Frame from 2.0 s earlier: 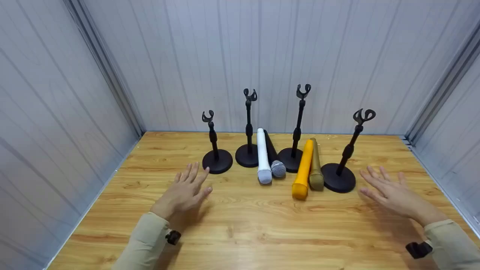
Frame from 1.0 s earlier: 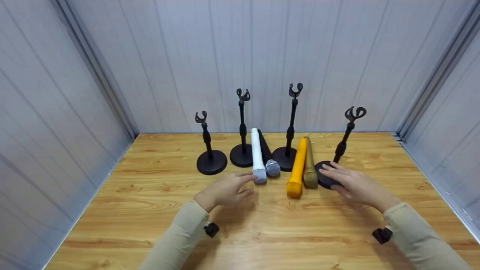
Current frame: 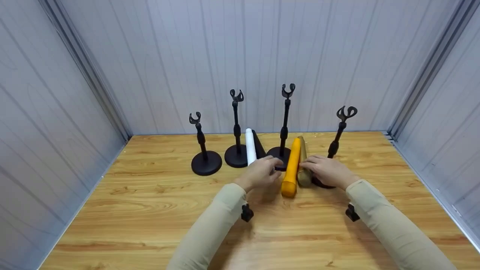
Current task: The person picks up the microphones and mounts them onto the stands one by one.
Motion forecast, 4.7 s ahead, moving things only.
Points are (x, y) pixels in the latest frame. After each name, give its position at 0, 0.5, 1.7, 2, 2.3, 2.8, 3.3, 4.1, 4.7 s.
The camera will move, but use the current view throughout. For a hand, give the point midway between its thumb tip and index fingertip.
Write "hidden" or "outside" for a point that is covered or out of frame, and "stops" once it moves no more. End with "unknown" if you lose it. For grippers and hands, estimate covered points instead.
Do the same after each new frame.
gold microphone: (304, 160) (303, 160) (300, 161) (301, 164) (301, 169) (290, 176) (292, 181) (297, 176) (299, 152)
black microphone stand: (284, 133) (284, 133) (284, 133) (283, 134) (284, 135) (284, 137) (284, 143) (279, 157) (274, 164)
orange microphone: (293, 167) (291, 168) (287, 166) (287, 168) (287, 168) (301, 164) (302, 174) stops
left hand: (279, 167) (282, 152) (284, 132) (284, 135) (284, 136) (284, 139) (284, 145) (279, 159) (274, 165)
right hand: (302, 166) (299, 165) (293, 169) (294, 170) (296, 170) (285, 184) (285, 189) (293, 180) (297, 154)

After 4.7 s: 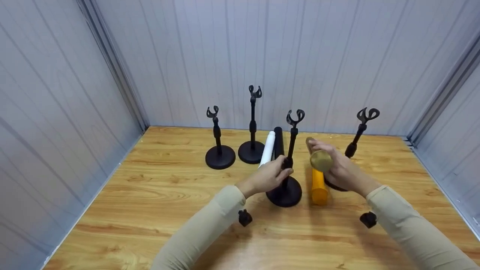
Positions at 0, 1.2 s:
gold microphone: (317, 152) (296, 104)
black microphone with silver head: (279, 149) (301, 152)
right hand: (314, 154) (285, 115)

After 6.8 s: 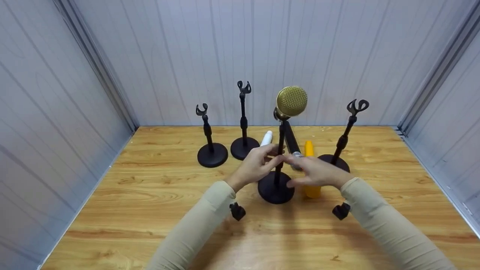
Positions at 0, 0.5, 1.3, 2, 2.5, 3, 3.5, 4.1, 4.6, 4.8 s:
right hand: (282, 168) (276, 192) stops

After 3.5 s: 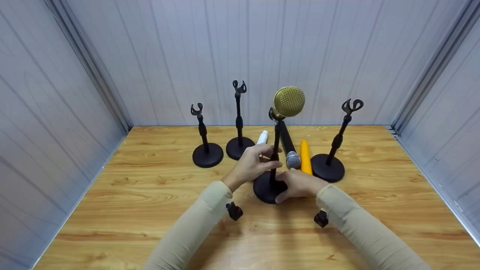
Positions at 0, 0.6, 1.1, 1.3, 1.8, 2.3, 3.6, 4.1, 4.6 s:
gold microphone: (286, 104) (285, 105) (286, 111) (286, 112) (283, 114) (282, 115) (282, 118) (283, 124) (280, 125)

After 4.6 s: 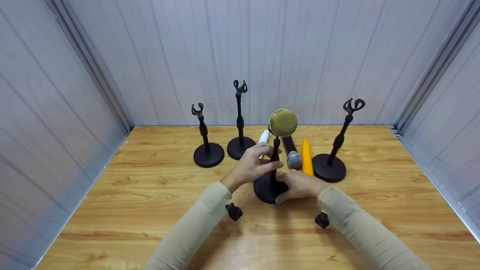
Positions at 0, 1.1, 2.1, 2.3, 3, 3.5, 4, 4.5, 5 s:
gold microphone: (281, 124) (280, 135) (280, 135) (280, 135) (281, 134) (281, 135) (281, 135) (281, 134) (281, 125)
left hand: (278, 159) (276, 159) (277, 160) (276, 159) (277, 155) (280, 158) (280, 160) (269, 169) (265, 185)
right hand: (272, 191) (272, 193) (272, 192) (271, 192) (271, 191) (273, 193) (273, 192) (272, 191) (272, 179)

